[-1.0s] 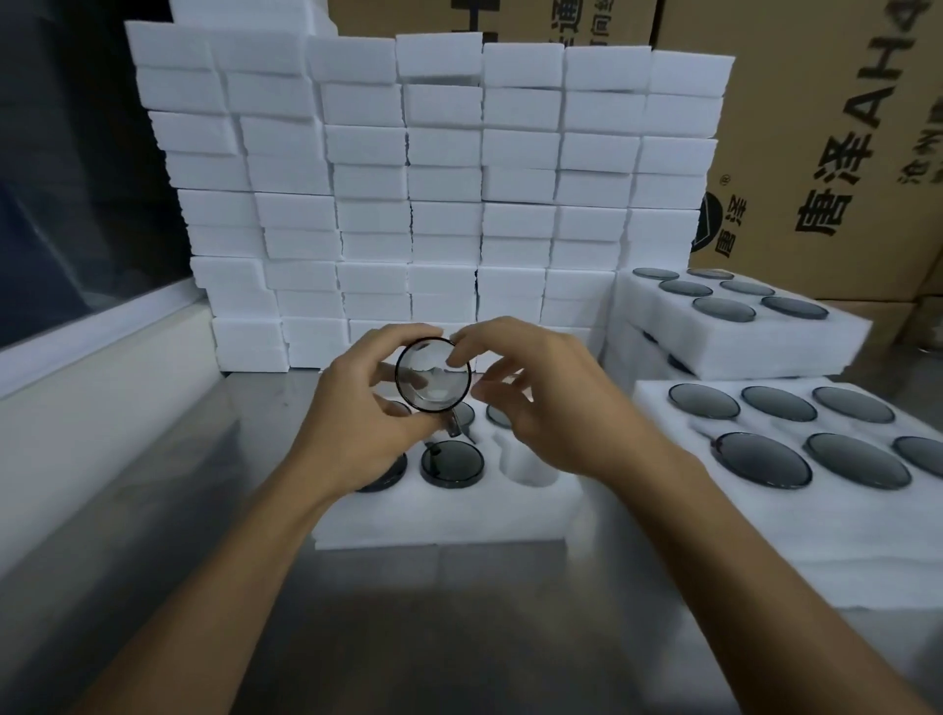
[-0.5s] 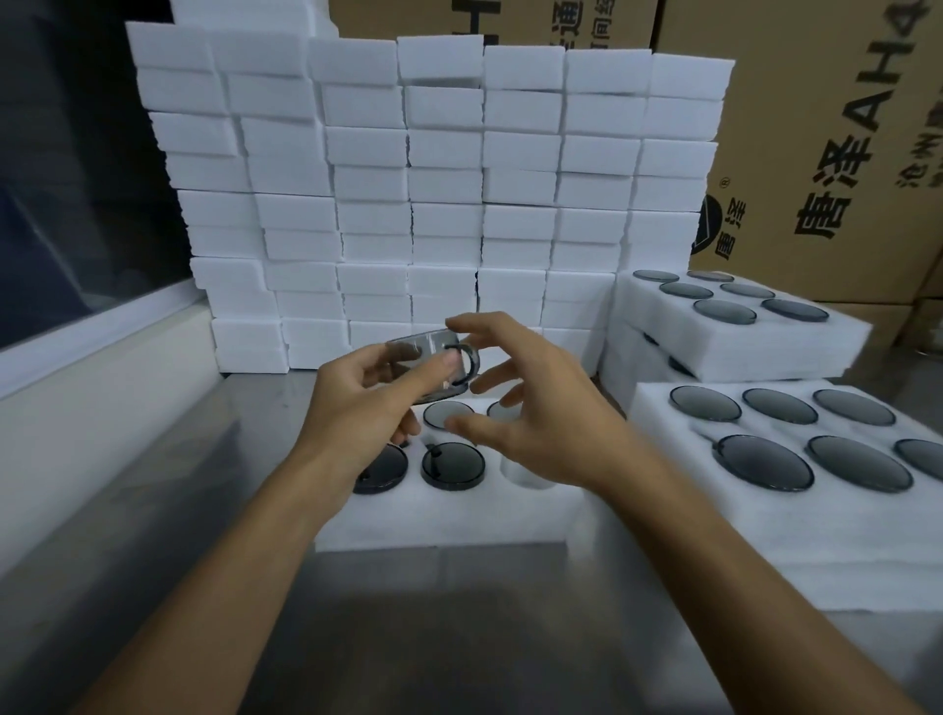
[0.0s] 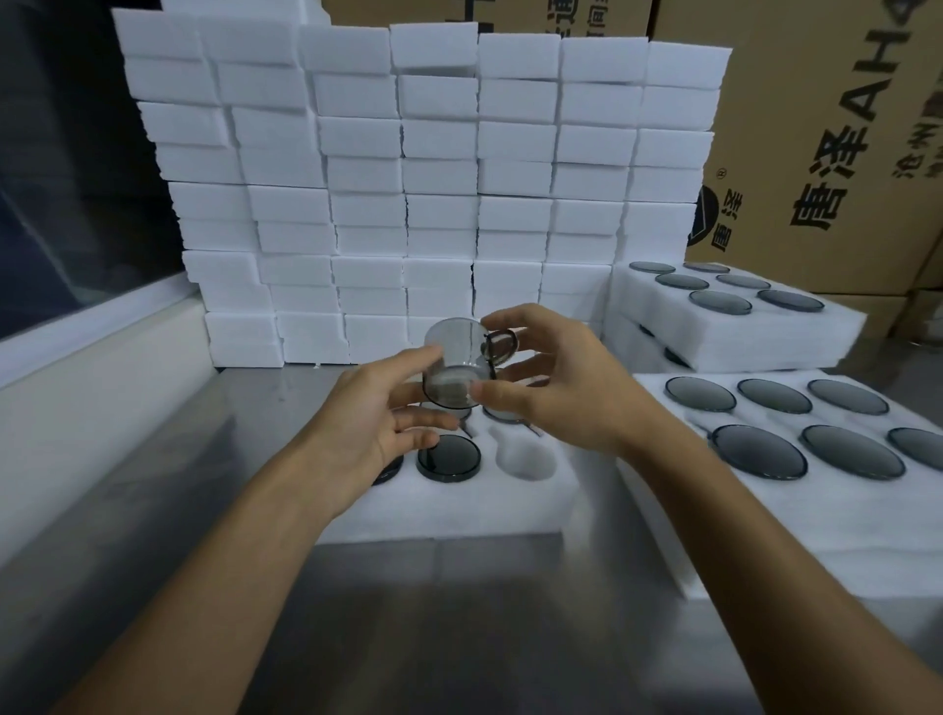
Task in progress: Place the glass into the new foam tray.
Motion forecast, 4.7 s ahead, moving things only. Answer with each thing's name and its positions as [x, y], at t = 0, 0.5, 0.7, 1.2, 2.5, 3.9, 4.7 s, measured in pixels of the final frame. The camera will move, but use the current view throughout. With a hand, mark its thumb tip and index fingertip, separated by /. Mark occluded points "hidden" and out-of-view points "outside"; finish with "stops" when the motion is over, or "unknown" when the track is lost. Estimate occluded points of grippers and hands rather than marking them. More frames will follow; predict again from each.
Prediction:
smoky glass cup with handle: [458, 363] [471, 365] [462, 356] [483, 350] [501, 369] [460, 416] [457, 428]
left hand: [442, 352]/[459, 369] [473, 369]/[444, 335] [479, 360]/[434, 329] [461, 376]/[455, 337] [537, 422]/[447, 314] [471, 432]/[447, 386] [474, 451]/[443, 405]
right hand: [465, 386]/[477, 322] [498, 346]/[513, 336] [484, 340]/[501, 342] [466, 344]/[493, 333] [492, 368]/[509, 326] [459, 413]/[471, 378] [455, 435]/[462, 409]

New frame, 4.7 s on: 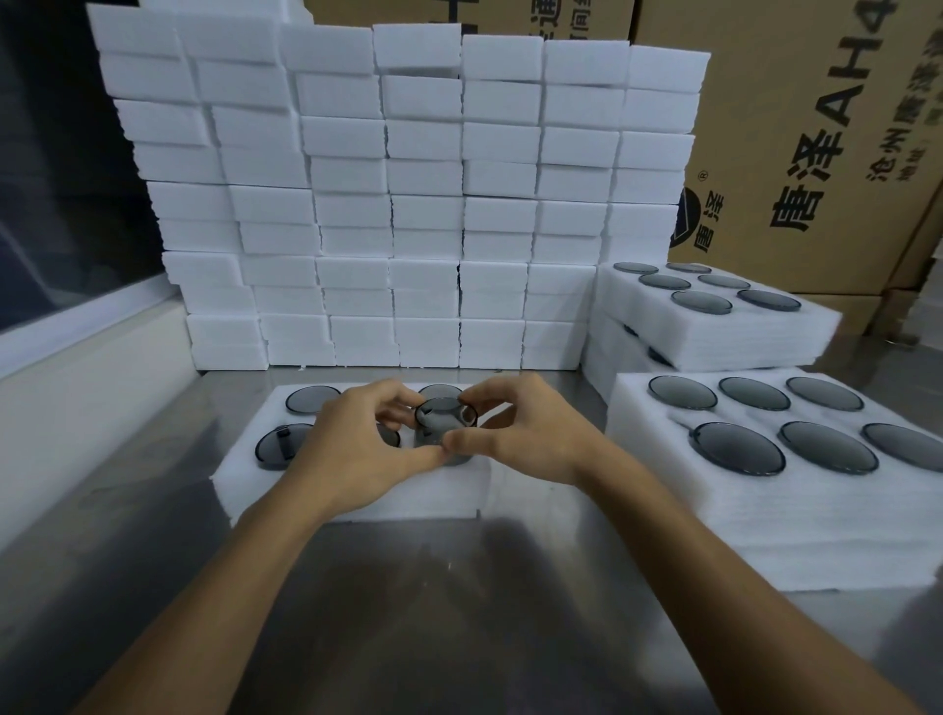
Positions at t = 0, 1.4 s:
right hand: [441, 436]/[448, 410] [439, 473]/[453, 419]

